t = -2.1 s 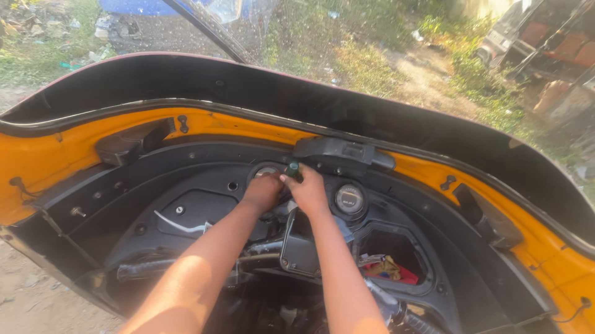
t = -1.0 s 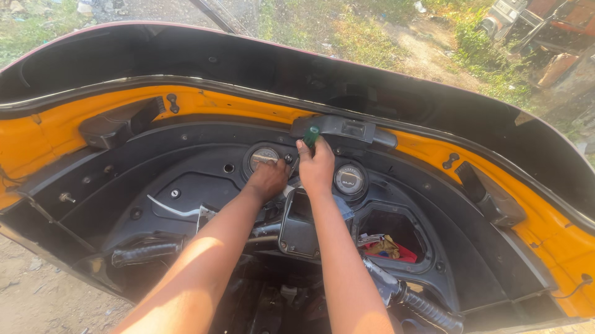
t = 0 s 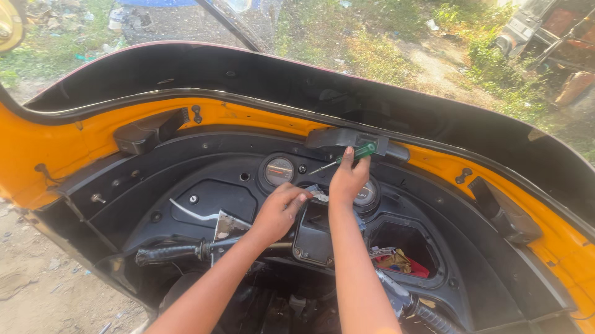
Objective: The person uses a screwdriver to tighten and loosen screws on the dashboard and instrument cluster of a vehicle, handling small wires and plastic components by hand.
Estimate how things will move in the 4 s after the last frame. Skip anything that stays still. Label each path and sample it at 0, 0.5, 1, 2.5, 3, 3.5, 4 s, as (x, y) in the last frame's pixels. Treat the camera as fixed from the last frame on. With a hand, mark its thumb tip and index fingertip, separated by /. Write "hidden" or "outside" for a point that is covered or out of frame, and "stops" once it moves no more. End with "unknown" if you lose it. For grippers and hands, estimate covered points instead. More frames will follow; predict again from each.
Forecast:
green-handled screwdriver: (348, 157) (310, 164) (295, 163) (274, 164) (274, 165) (277, 167) (279, 167)
left hand: (304, 196)/(309, 196) (273, 185)/(275, 183) (231, 197)/(230, 212) (232, 196)/(229, 213) (261, 172)/(264, 160) (270, 170)/(268, 160) (267, 167)/(263, 165)
right hand: (349, 148)/(352, 148) (298, 163)/(303, 157) (286, 168)/(290, 161) (266, 167)/(275, 160) (267, 171)/(265, 161) (269, 175)/(270, 164) (268, 176)/(267, 159)

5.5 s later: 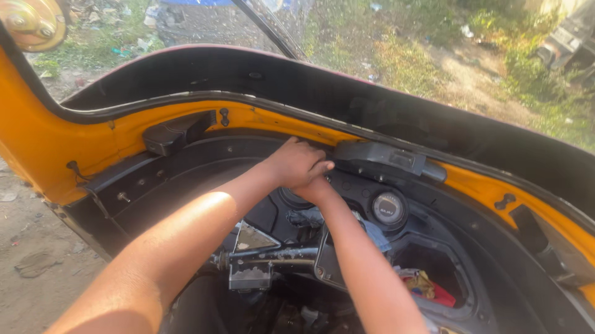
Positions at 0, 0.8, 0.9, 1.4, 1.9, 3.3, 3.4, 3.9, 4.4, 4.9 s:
left hand: (330, 168)/(317, 165) (302, 142)/(294, 162) (292, 141)/(287, 161) (306, 172)/(305, 162) (281, 177)/(279, 171) (286, 180)/(285, 176) (285, 183)/(285, 181) (287, 189)/(284, 183) (275, 178)/(278, 171) (279, 176)/(284, 170)
right hand: (288, 181)/(285, 165) (279, 181)/(278, 168) (281, 185)/(274, 173) (291, 178)/(288, 172) (277, 191)/(278, 177) (285, 187)/(282, 175) (286, 193)/(281, 179) (283, 195)/(282, 192) (275, 188)/(272, 173) (276, 180)/(275, 182)

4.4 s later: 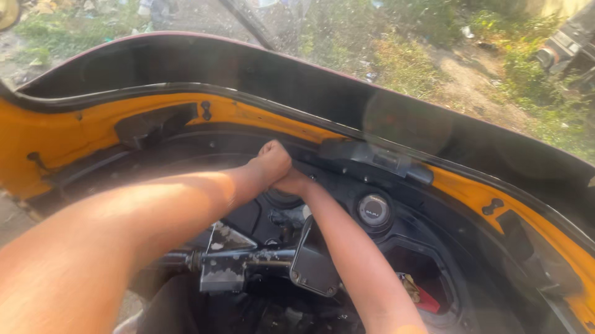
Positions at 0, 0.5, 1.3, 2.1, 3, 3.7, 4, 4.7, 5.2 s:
green-handled screwdriver: hidden hidden hidden hidden hidden (288, 162) (295, 173) (295, 171) (290, 171)
left hand: (262, 175)/(264, 168) (265, 173)/(271, 167) (284, 163)/(283, 155) (304, 157)/(303, 140) (290, 136)/(292, 138) (257, 177)/(264, 181) (273, 181)/(282, 172) (272, 192)/(284, 181) (273, 190)/(282, 179)
right hand: (261, 185)/(259, 170) (262, 177)/(262, 179) (269, 179)/(270, 161) (289, 165)/(286, 157) (303, 147)/(285, 152) (288, 137)/(282, 126) (307, 137)/(293, 141) (294, 141)/(290, 144) (290, 140)/(287, 143)

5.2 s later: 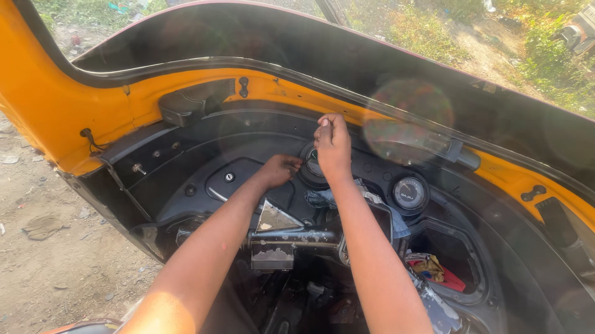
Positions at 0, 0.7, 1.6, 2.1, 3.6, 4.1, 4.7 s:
green-handled screwdriver: (315, 153) (309, 152) (312, 149) (303, 153) (297, 151) (307, 150) (315, 147)
left hand: (294, 172)/(302, 161) (302, 169)/(310, 155) (313, 165)/(314, 154) (307, 163)/(310, 152) (297, 170)/(307, 161) (312, 167)/(314, 160) (313, 164)/(319, 152)
right hand: (324, 121)/(319, 124) (312, 128)/(306, 130) (310, 140)/(307, 132) (303, 124)/(308, 141) (284, 126)/(290, 135) (305, 116)/(303, 139) (316, 112)/(311, 129)

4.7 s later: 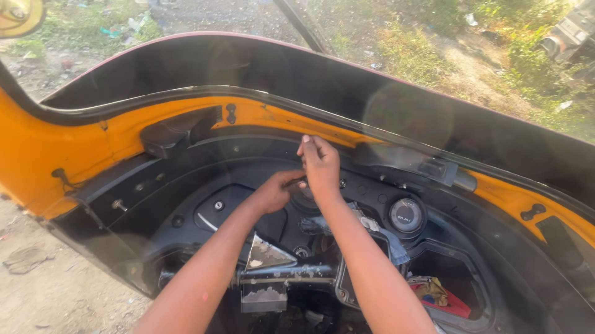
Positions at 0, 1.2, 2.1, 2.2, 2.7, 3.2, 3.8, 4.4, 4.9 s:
green-handled screwdriver: (306, 171) (295, 168) (292, 174) (293, 174) (304, 171) (317, 171) (292, 151) (322, 167) (322, 168)
left hand: (305, 186)/(311, 174) (301, 183)/(304, 173) (299, 184)/(305, 174) (299, 182)/(305, 175) (309, 177)/(309, 172) (315, 180)/(310, 177) (302, 155)/(295, 155) (271, 164)/(272, 142) (244, 184)/(240, 171)
right hand: (306, 136)/(301, 153) (287, 147)/(301, 161) (274, 140)/(283, 160) (286, 138)/(290, 159) (302, 138)/(301, 152) (346, 132)/(332, 144) (384, 140)/(371, 145) (311, 164)/(316, 168) (309, 166)/(316, 166)

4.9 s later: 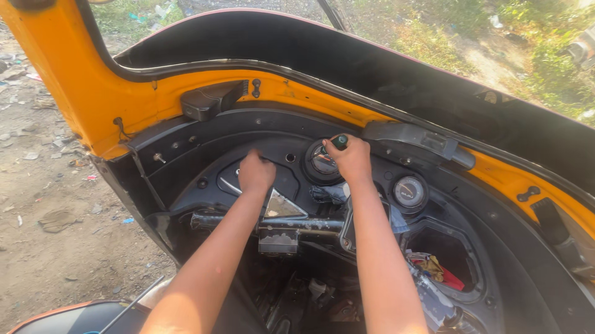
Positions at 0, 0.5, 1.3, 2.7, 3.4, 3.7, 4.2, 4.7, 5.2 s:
green-handled screwdriver: (336, 145) (320, 149) (329, 147) hidden (321, 155) (319, 155) (326, 148) (324, 148) (246, 145)
left hand: (264, 158)/(261, 146) (266, 161)/(263, 153) (266, 161)/(265, 156) (350, 137)/(346, 144) (251, 151)/(258, 156) (295, 166)/(309, 151) (318, 145)/(317, 138) (317, 143)/(316, 139) (207, 133)/(211, 147)
right hand: (324, 142)/(330, 144) (309, 152)/(317, 147) (317, 147)/(322, 144) (319, 172)/(313, 164) (310, 157)/(319, 150) (310, 160)/(317, 153) (312, 156)/(315, 144) (312, 155)/(314, 144) (372, 205)/(372, 200)

